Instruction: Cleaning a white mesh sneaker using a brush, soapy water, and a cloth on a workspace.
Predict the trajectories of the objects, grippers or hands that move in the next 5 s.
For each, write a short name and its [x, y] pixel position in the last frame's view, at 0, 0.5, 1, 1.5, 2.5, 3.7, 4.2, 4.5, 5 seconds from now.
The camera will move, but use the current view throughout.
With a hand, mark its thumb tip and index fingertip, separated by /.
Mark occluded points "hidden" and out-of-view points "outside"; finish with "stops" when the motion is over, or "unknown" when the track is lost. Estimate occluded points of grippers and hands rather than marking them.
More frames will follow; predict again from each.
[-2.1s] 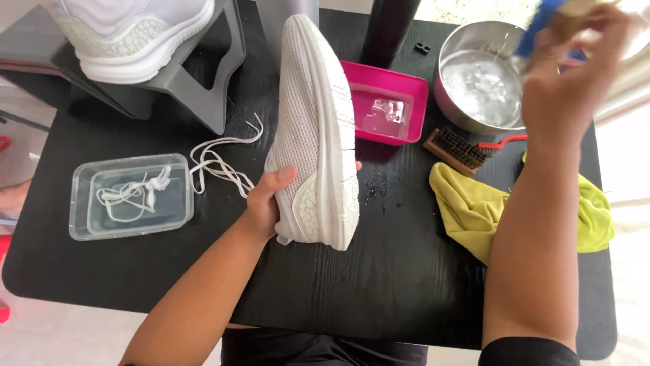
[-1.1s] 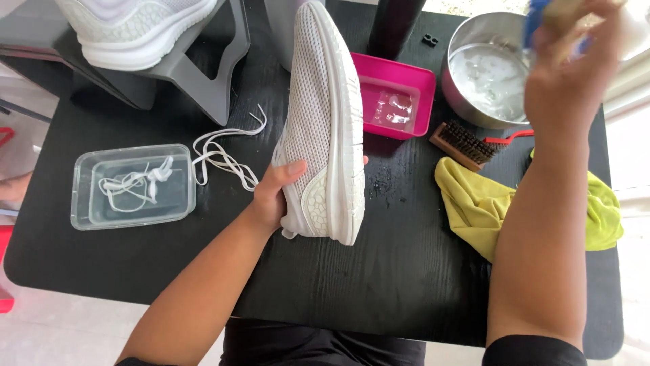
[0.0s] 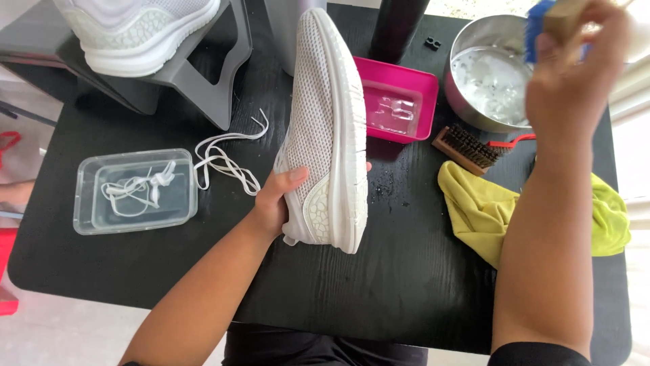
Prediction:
white mesh sneaker: [324, 134] [327, 134] [329, 136] [327, 136] [314, 123] [317, 125] [316, 123] stops
wooden brush with blue bristles: [554, 25] [529, 51] [553, 28] [578, 16] [380, 93] [380, 85] [394, 65] [391, 69] [390, 74]
left hand: [306, 172]/[347, 139] [307, 173]/[352, 144] [309, 174]/[352, 144] [306, 176]/[348, 139] [296, 169]/[338, 130] stops
right hand: [550, 41]/[577, 18] [525, 58]/[545, 34] [551, 40]/[573, 21] [583, 30]/[611, 5] [375, 110]/[379, 77] [374, 97]/[378, 56] [392, 81]/[401, 43] [388, 88]/[399, 53] [387, 94]/[397, 57]

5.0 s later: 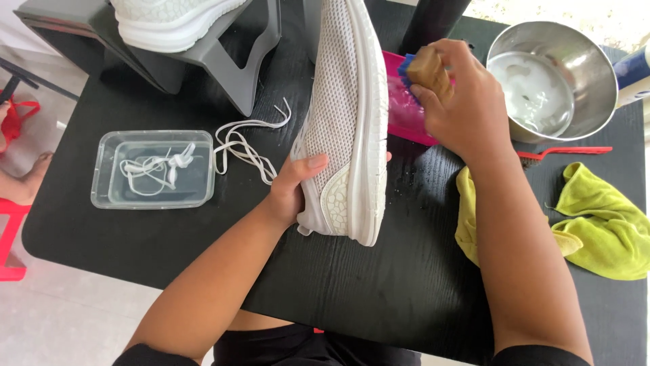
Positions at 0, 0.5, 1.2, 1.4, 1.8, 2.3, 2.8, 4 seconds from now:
white mesh sneaker: [345, 112] [353, 116] [289, 126] [312, 139] [313, 166] [312, 175] [308, 175] [314, 178]
wooden brush with blue bristles: [425, 71] [447, 44] [487, 45] [480, 57] [512, 40] [446, 70] [446, 66] [456, 72]
left hand: [326, 159]/[367, 127] [339, 162]/[357, 119] [245, 126]/[312, 103] [285, 171]/[334, 138] [313, 173]/[336, 143] [309, 183]/[335, 114] [310, 165]/[328, 106] [318, 158]/[333, 107]
right hand: [419, 92]/[434, 54] [452, 59]/[454, 51] [480, 68]/[515, 27] [477, 70]/[497, 48] [493, 61]/[540, 25] [452, 87]/[457, 76] [447, 80]/[459, 52] [459, 86]/[463, 66]

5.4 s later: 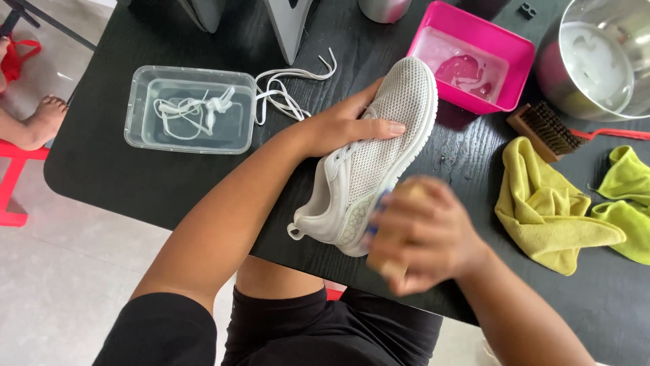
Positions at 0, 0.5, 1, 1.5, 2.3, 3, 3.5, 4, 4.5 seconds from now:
wooden brush with blue bristles: [392, 229] [417, 200] [389, 232] [410, 214] [392, 232] [399, 220] [410, 215] [387, 239] [399, 226]
right hand: [385, 276]/[363, 248] [405, 220]/[398, 200] [381, 280]/[365, 236] [398, 252]/[386, 215] [387, 282]/[364, 244] [390, 270]/[372, 226] [398, 253]/[386, 212] [380, 285]/[358, 247] [387, 270]/[377, 220]

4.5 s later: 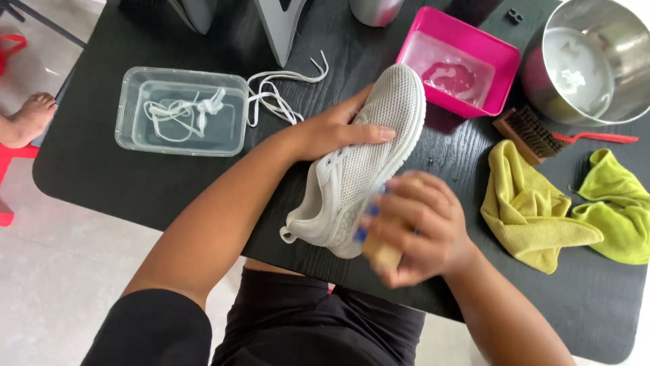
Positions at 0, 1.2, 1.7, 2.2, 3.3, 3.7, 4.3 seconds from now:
wooden brush with blue bristles: [387, 228] [398, 198] [386, 231] [394, 213] [404, 215] [387, 243] [393, 233]
right hand: [375, 270]/[366, 222] [381, 222]/[379, 201] [372, 276]/[358, 245] [377, 245]/[366, 218] [384, 260]/[373, 238] [380, 289]/[360, 255] [382, 285]/[362, 248]

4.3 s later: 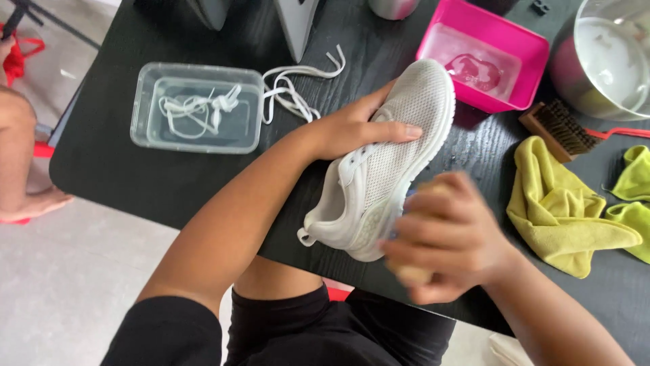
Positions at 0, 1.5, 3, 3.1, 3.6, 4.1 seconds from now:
wooden brush with blue bristles: [417, 234] [422, 206] [416, 206] [406, 217] [410, 212] [424, 198]
left hand: [414, 133]/[424, 83] [420, 122]/[426, 82] [417, 119]/[411, 61] [419, 118]/[410, 58] [420, 119]/[412, 58] [421, 119]/[416, 61]
right hand: [407, 289]/[384, 250] [409, 254]/[404, 239] [398, 234]/[393, 230] [387, 239]/[386, 232] [388, 244]/[387, 234] [405, 226]/[401, 224]

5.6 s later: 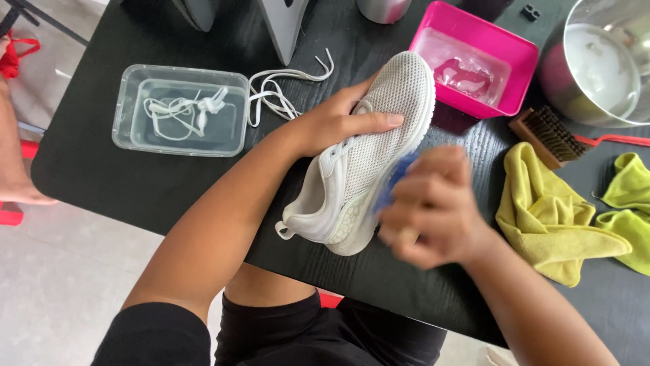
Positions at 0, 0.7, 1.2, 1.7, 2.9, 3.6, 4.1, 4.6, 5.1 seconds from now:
wooden brush with blue bristles: [408, 195] [403, 206] [408, 201] [416, 191] [411, 201] [416, 198] [403, 214] [391, 234] [417, 197]
left hand: [398, 120]/[407, 82] [402, 120]/[409, 82] [400, 121]/[409, 82] [404, 121]/[409, 79] [406, 121]/[406, 77] [408, 123]/[400, 64] [405, 122]/[395, 64] [405, 120]/[402, 67] [407, 121]/[404, 66]
right hand: [386, 227]/[385, 220] [384, 239]/[382, 232] [392, 238]/[386, 234] [392, 206]/[393, 196] [387, 226]/[383, 217] [385, 222]/[392, 214] [381, 242]/[384, 232] [366, 273]/[377, 261] [388, 225]/[399, 219]

